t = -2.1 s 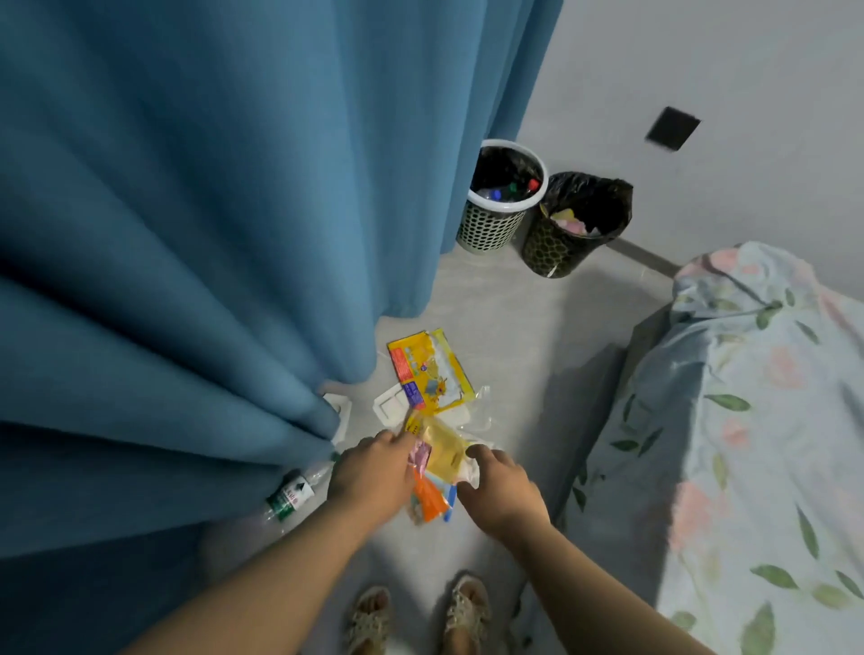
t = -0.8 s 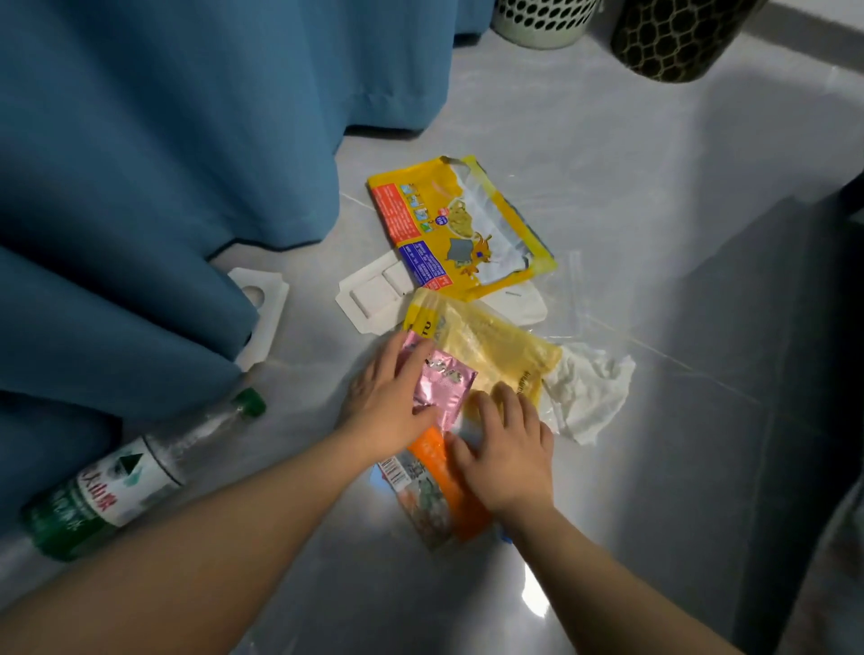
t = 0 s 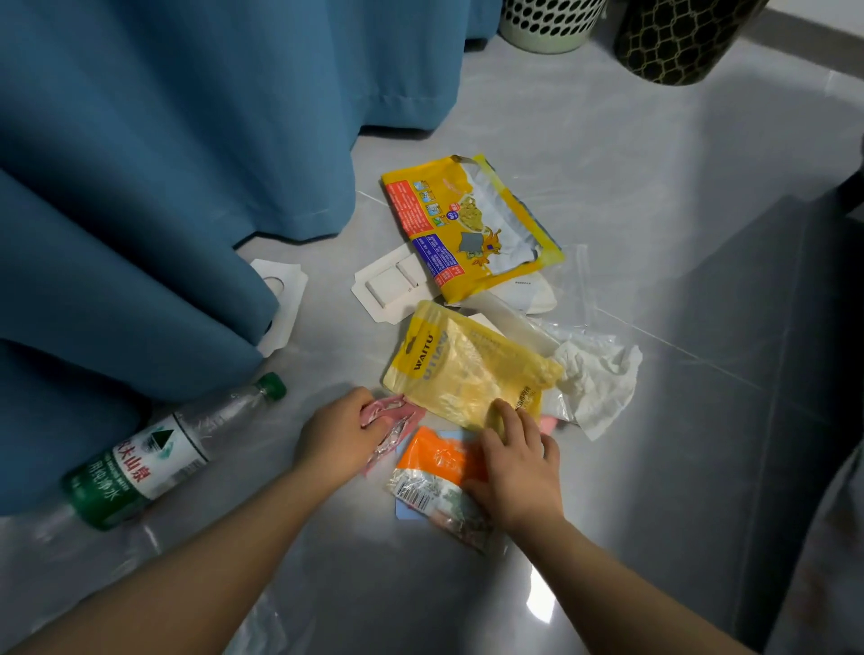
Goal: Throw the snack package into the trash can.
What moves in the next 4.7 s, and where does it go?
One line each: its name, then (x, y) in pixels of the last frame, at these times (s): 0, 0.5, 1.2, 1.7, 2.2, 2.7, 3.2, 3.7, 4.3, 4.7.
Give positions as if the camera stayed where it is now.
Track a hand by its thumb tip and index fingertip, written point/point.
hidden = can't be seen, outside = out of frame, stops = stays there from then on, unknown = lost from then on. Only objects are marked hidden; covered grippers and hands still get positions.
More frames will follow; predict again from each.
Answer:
pink snack wrapper: (390, 423) (397, 436) (398, 412) (415, 432) (415, 381) (414, 327) hidden hidden hidden hidden
orange and clear snack wrapper: (443, 483) (500, 530) (473, 472) (443, 465) (473, 417) (465, 336) hidden hidden hidden hidden
translucent yellow WAITU pouch: (470, 370) (529, 393) (529, 393) (529, 393) (512, 395) (474, 350) hidden hidden hidden hidden
left hand: (384, 412)/(375, 423) (382, 422)/(390, 416) (389, 414)/(403, 407) (411, 429)/(410, 407) (409, 389)/(421, 378) (407, 334)/(408, 340) outside unknown
right hand: (463, 479)/(475, 432) (488, 454)/(506, 452) (497, 411)/(493, 389) (486, 411)/(480, 399) (522, 418)/(553, 380) (496, 338)/(478, 346) unknown

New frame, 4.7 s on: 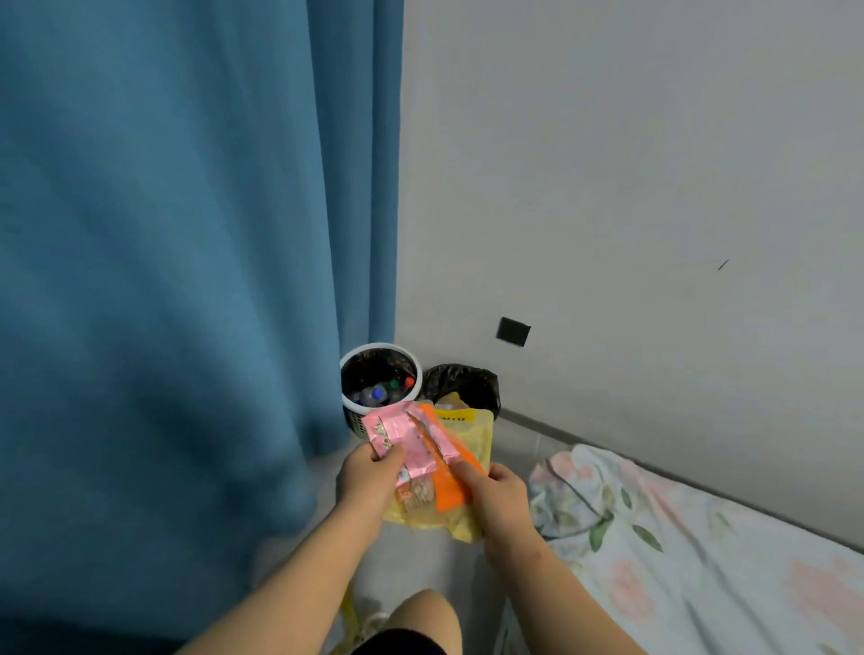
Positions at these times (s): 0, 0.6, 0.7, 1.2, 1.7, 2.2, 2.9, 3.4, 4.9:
pink snack wrapper: (406, 438) (425, 319) (431, 315) (454, 342) (444, 387) (445, 399) stops
orange and clear snack wrapper: (444, 473) (445, 341) (451, 338) (473, 353) (461, 392) (457, 404) stops
translucent yellow WAITU pouch: (459, 459) (457, 328) (462, 325) (482, 341) (466, 386) (463, 399) stops
left hand: (399, 442)/(401, 446) (419, 318)/(421, 321) (426, 315)/(427, 319) (451, 346)/(452, 345) (445, 389)/(441, 392) (447, 403)/(424, 399) (445, 427)/(440, 418) (439, 385)/(438, 384) (432, 468)/(430, 460)
right hand: (449, 459)/(456, 466) (450, 331)/(455, 334) (456, 327)/(460, 330) (477, 346)/(480, 349) (465, 386)/(467, 392) (463, 398)/(475, 394) (448, 423)/(450, 416) (453, 389)/(455, 382) (473, 478)/(473, 452)

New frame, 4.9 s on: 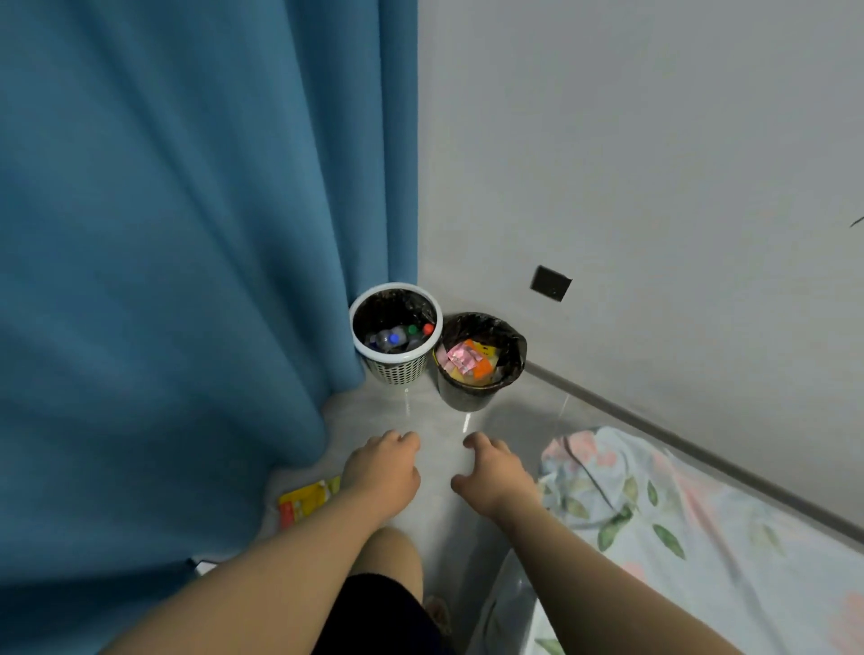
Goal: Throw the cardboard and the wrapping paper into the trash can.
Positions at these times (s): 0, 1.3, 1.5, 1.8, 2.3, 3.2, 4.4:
crumpled white paper: hidden outside outside outside outside outside (405, 643)
left hand: (408, 455)/(411, 442) outside outside outside (294, 654)/(307, 614) outside/(285, 638) outside/(293, 654)
right hand: (456, 474)/(464, 438) outside outside outside outside/(331, 632) outside/(326, 647) outside/(407, 638)

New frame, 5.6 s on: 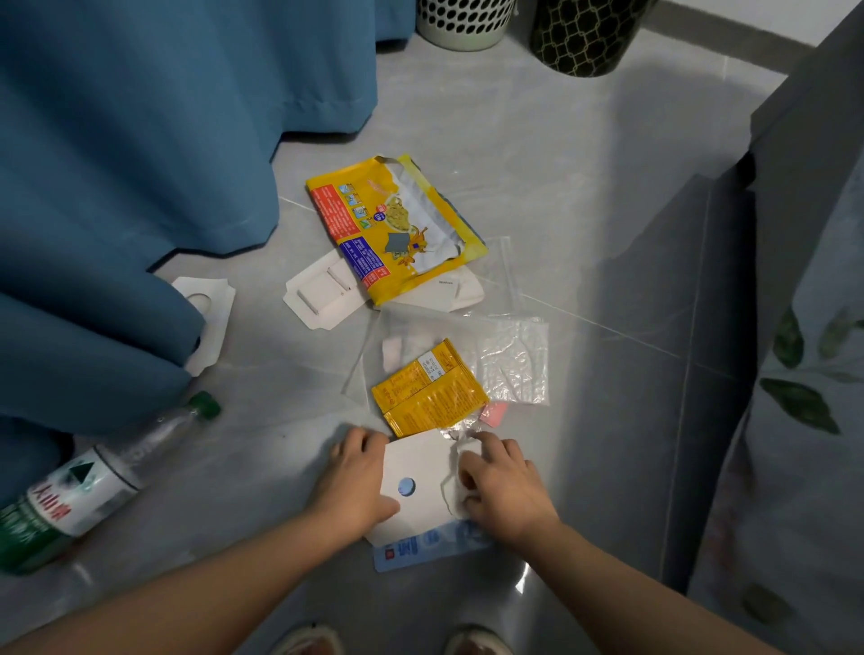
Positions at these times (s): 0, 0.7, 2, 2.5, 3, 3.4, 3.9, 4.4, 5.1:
white cardboard with a small round hole: (412, 486) (410, 492) outside hidden hidden hidden hidden outside outside
crumpled white paper: (463, 477) (465, 481) outside hidden hidden hidden hidden outside outside
blue snack pouch: (432, 543) (435, 545) outside hidden hidden hidden hidden outside outside
left hand: (400, 495)/(388, 439) (399, 500)/(384, 450) outside unknown
right hand: (464, 489)/(460, 459) (465, 488)/(476, 439) outside unknown

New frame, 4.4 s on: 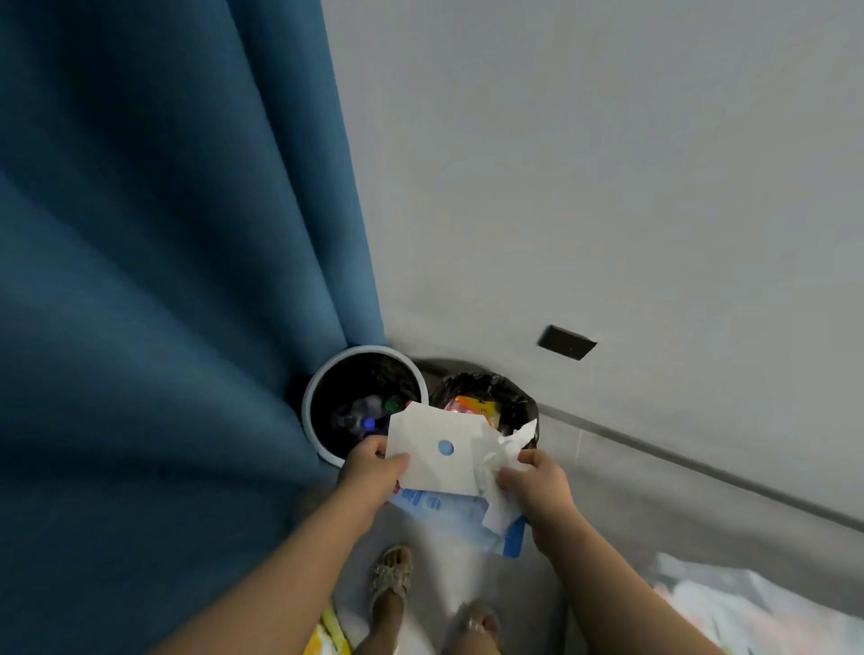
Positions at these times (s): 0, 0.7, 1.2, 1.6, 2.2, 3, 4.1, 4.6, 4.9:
white cardboard with a small round hole: (443, 448) (456, 417) (457, 410) (459, 414) (457, 432) stops
crumpled white paper: (502, 470) (491, 424) (484, 410) (476, 419) (477, 429) stops
blue snack pouch: (456, 516) (473, 450) (471, 435) (475, 437) (473, 456) (476, 458) (476, 458) hidden hidden
left hand: (401, 453)/(402, 448) (430, 431)/(429, 425) (448, 432)/(448, 422) (453, 427)/(453, 416) (459, 455)/(458, 446) (431, 441)/(432, 430) outside outside outside
right hand: (499, 469)/(508, 455) (490, 422)/(493, 414) (489, 421)/(485, 402) (482, 434)/(477, 413) (472, 457)/(470, 447) (470, 460)/(473, 438) outside outside outside

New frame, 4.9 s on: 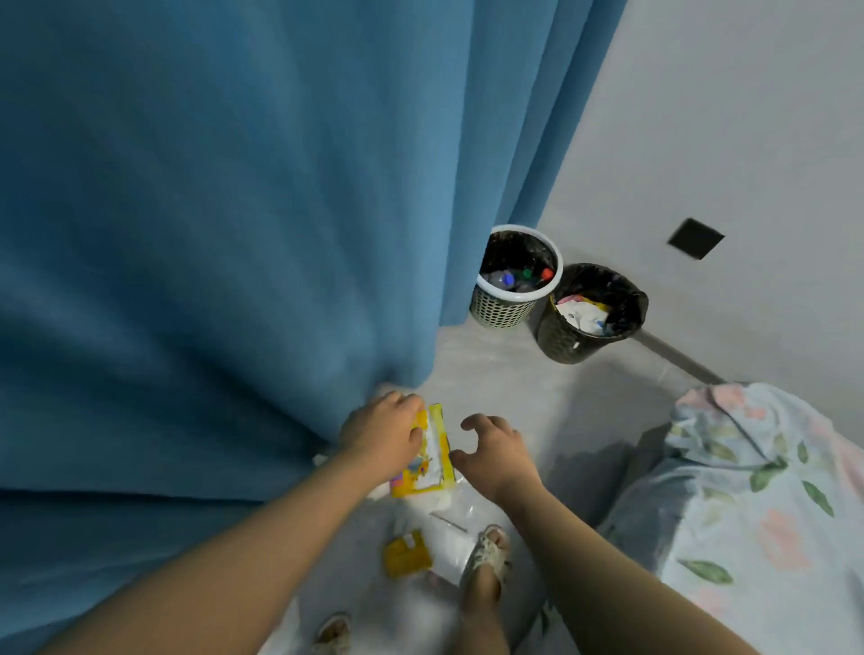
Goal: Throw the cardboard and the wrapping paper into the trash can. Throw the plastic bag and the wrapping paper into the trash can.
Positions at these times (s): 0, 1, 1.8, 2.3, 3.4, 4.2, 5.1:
small golden-yellow wrapper: (406, 554) (406, 554) (406, 554) (406, 554) (406, 554) (378, 572) (299, 585)
clear plastic bag: hidden (254, 629) (254, 629) (254, 629) (319, 615) (335, 605) (222, 588)
left hand: (418, 418)/(419, 402) outside outside outside/(242, 643) (310, 619)/(315, 625) (325, 609)/(314, 627) (202, 586)/(195, 580)
right hand: (449, 448)/(460, 419) outside/(244, 646) outside/(287, 633) (279, 638)/(280, 588) (336, 614)/(336, 608) (383, 580)/(373, 563) (294, 573)/(313, 523)

